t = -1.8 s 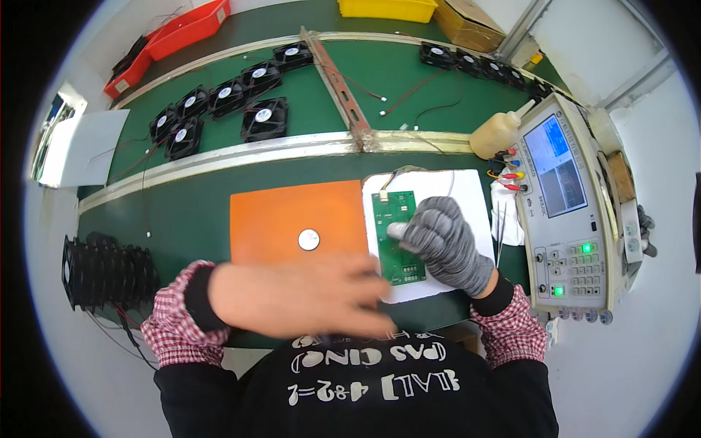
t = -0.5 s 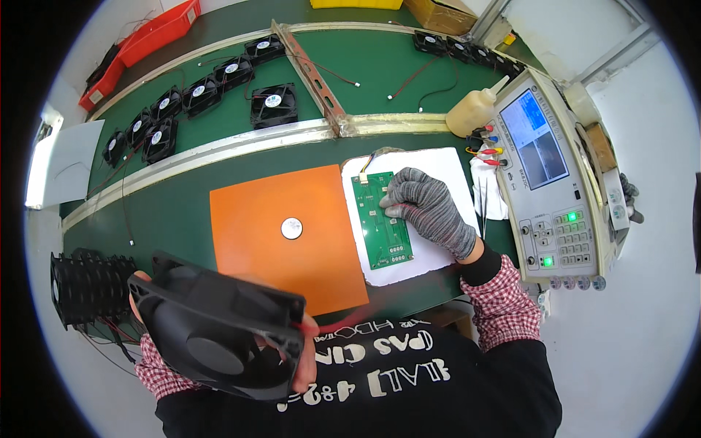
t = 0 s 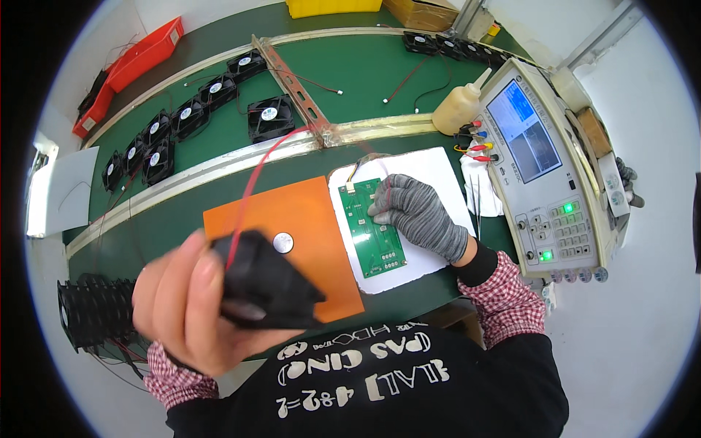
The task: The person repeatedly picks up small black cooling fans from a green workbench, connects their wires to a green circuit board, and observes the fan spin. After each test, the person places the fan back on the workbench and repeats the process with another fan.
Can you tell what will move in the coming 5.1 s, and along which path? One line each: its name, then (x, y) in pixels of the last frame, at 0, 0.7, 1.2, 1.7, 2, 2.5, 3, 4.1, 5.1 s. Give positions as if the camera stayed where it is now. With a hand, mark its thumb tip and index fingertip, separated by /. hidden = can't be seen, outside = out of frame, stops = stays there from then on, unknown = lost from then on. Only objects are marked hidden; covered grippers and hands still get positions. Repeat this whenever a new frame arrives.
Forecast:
black cooling fan: (263, 283) (376, 41) (376, 41) (376, 41) (376, 41) (376, 41) hidden hidden hidden
black cooling fan: (271, 118) (281, 203) (288, 238) (296, 237) (246, 358) (379, 90) (428, 42) stops
black cooling fan: (217, 90) (217, 90) (217, 90) (217, 90) (217, 90) (217, 90) (218, 101) (280, 241) (230, 350)
left hand: (299, 316)/(203, 256) (370, 320)/(412, 320) (267, 238)/(297, 218) (306, 264)/(295, 201) (286, 406)/(270, 270) (334, 124)/(322, 54) (277, 81)/(275, 51) (274, 223)/(267, 203) (275, 372)/(274, 306)
right hand: (378, 223)/(377, 212) (373, 251)/(358, 209) (382, 214)/(380, 204) (380, 223)/(379, 212) (379, 222)/(392, 212) (389, 207)/(393, 197) (386, 212)/(384, 175) (391, 202)/(389, 195) (381, 220)/(376, 212)

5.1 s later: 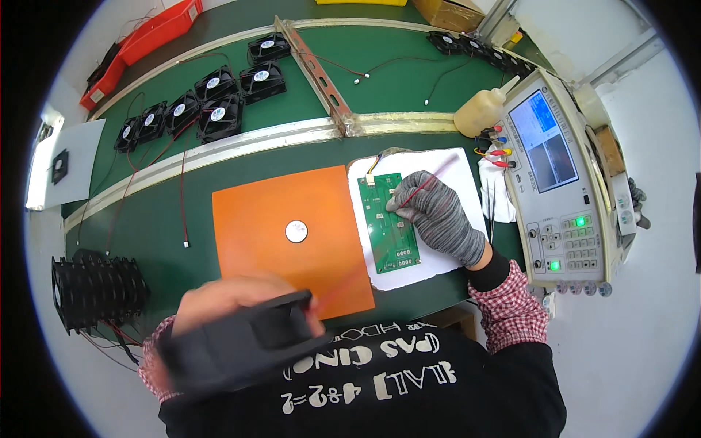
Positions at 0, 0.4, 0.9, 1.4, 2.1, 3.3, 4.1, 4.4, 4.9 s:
black cooling fan: (243, 342) (396, 69) (432, 36) (432, 36) hidden hidden hidden hidden hidden
black cooling fan: (262, 82) (262, 82) (309, 86) (132, 224) (123, 356) (183, 325) hidden (56, 260) (55, 283)
cream utility knife: hidden hidden hidden hidden (232, 293) (180, 199) (406, 204) (444, 200) (446, 188)
left hand: (289, 366)/(291, 297) (333, 90)/(325, 31) (306, 112)/(308, 29) (168, 266)/(87, 184) (117, 366)/(109, 362) (190, 345)/(161, 306) unknown
right hand: (398, 216)/(394, 207) (410, 206)/(407, 203) (431, 193)/(437, 182) (576, 174)/(585, 162) (235, 312)/(204, 286) (186, 226)/(193, 221) (401, 218)/(390, 206) (434, 214)/(424, 200) (453, 201)/(445, 179)

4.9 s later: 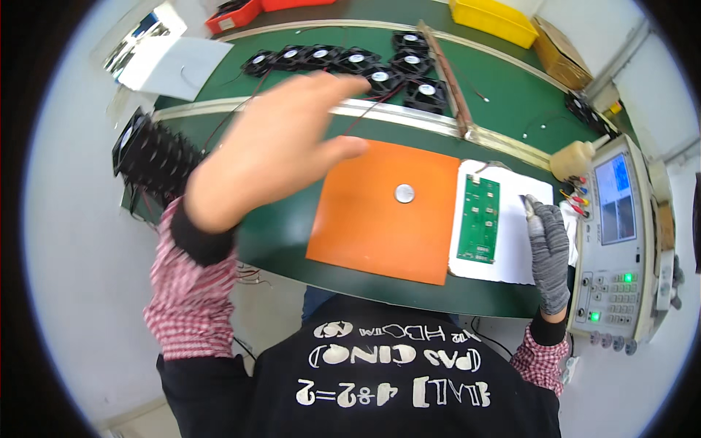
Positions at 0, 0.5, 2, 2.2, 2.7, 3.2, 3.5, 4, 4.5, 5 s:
black cooling fan: (426, 94) (461, 111) (397, 194) (397, 194) (397, 194) (397, 194) (401, 192) (336, 71) (418, 202) (435, 198)
cream utility knife: (529, 208) (550, 227) hidden hidden hidden hidden hidden hidden (554, 233) (554, 233)
left hand: (346, 139)/(358, 83) (447, 129)/(442, 126) (141, 205)/(178, 192) (145, 195)/(186, 185) (137, 194)/(168, 187) (179, 216)/(169, 180) (395, 225)/(410, 165) (354, 102)/(383, 72) (410, 241)/(433, 167) (420, 219)/(440, 179)
right hand: (532, 221)/(530, 200) (543, 228)/(562, 201) (234, 177)/(242, 160) (214, 191)/(212, 187) (212, 204)/(211, 197) (255, 103)/(258, 93) (500, 194)/(491, 169) (510, 210)/(506, 193) (489, 214)/(493, 206) (482, 224)/(485, 214)

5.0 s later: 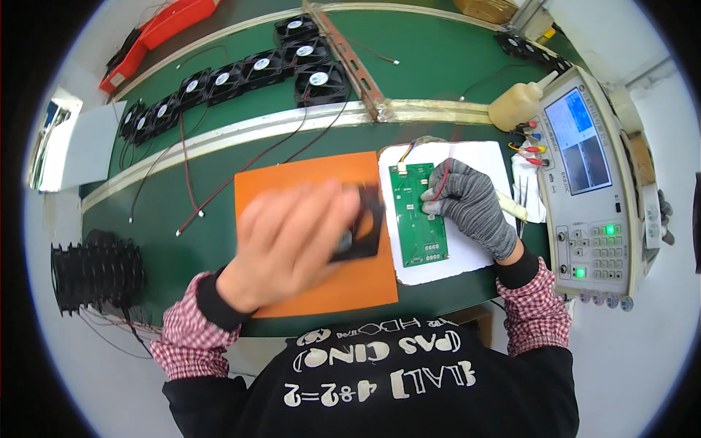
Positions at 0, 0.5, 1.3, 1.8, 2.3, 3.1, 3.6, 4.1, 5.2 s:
black cooling fan: (353, 224) (309, 324) (478, 33) stops
black cooling fan: (321, 84) (321, 84) (402, 178) (329, 223) (336, 226) (392, 331) (449, 24) stops
black cooling fan: (307, 54) (307, 54) (307, 54) (307, 54) (307, 54) (307, 54) (341, 61) (150, 123) (254, 340)
left hand: (345, 250)/(348, 207) (324, 300)/(287, 240) (376, 213)/(381, 211) (327, 222)/(317, 194) (338, 264)/(351, 185) (392, 264)/(386, 216) (347, 95)/(340, 92) (151, 99)/(159, 93) (174, 313)/(323, 333)
right hand: (427, 211)/(427, 198) (429, 210)/(433, 196) (414, 318)/(398, 294) (431, 198)/(425, 180) (433, 202)/(422, 184) (431, 202)/(428, 196) (454, 190)/(473, 138) (439, 211)/(431, 199) (429, 206)/(426, 198)

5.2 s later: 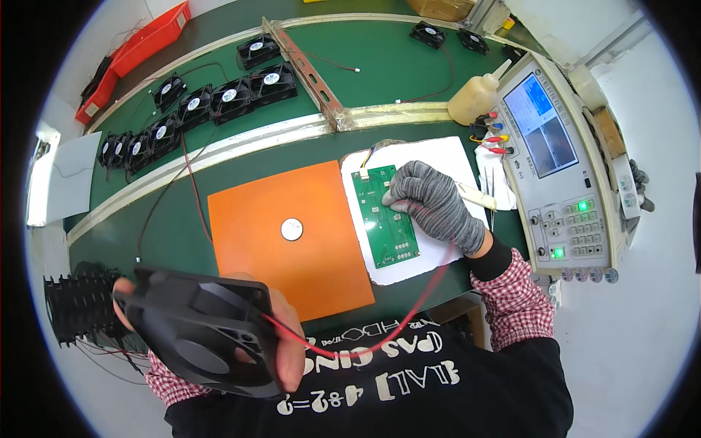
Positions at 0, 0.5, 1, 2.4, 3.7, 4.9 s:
black cooling fan: (206, 332) (393, 55) (386, 19) (386, 19) (386, 19) hidden
black cooling fan: (273, 83) (273, 83) hidden (244, 383) (424, 25) (424, 25)
black cooling fan: (231, 100) (231, 100) (231, 100) (231, 100) (277, 193) (272, 326)
left hand: (149, 320)/(286, 334) (362, 113)/(333, 34) (373, 299)/(424, 296) (268, 354)/(296, 296) (305, 185)/(196, 91) (306, 373)/(274, 248)
right hand: (394, 208)/(390, 200) (402, 196)/(402, 187) (396, 237)/(383, 195) (395, 209)/(395, 199) (401, 306)/(379, 290) (394, 207)/(389, 199)

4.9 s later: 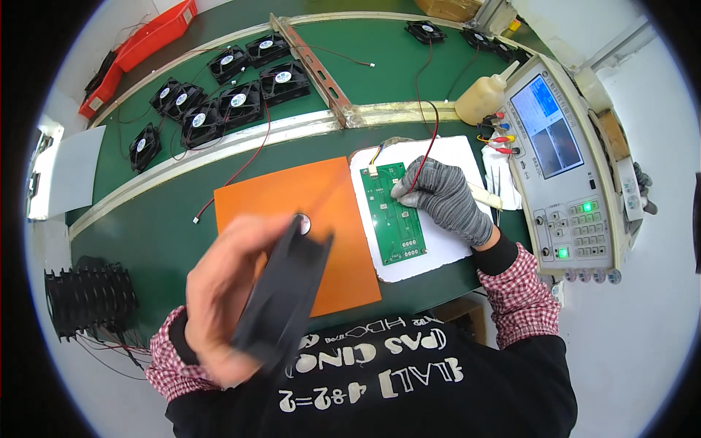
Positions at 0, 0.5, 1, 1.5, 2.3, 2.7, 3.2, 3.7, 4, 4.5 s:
black cooling fan: (283, 296) (310, 232) (241, 316) (431, 41) stops
black cooling fan: (284, 82) (284, 82) (284, 82) (291, 83) (306, 232) (120, 161) (296, 229) (308, 228) (219, 304) (414, 152)
left hand: (310, 351)/(290, 225) (326, 258)/(317, 194) (297, 332)/(315, 292) (312, 103)/(289, 53) (327, 243)/(270, 190) (97, 145)/(112, 145) (296, 271)/(296, 194) (318, 254)/(322, 196) (281, 319)/(290, 246) (360, 153)/(367, 90)
right hand: (404, 202)/(400, 194) (401, 206)/(399, 201) (404, 205)/(403, 197) (413, 190)/(416, 170) (391, 293)/(364, 168) (401, 249)/(391, 244) (407, 198)/(400, 186) (407, 201)/(398, 194) (403, 204)/(399, 193) (408, 198)/(407, 191)

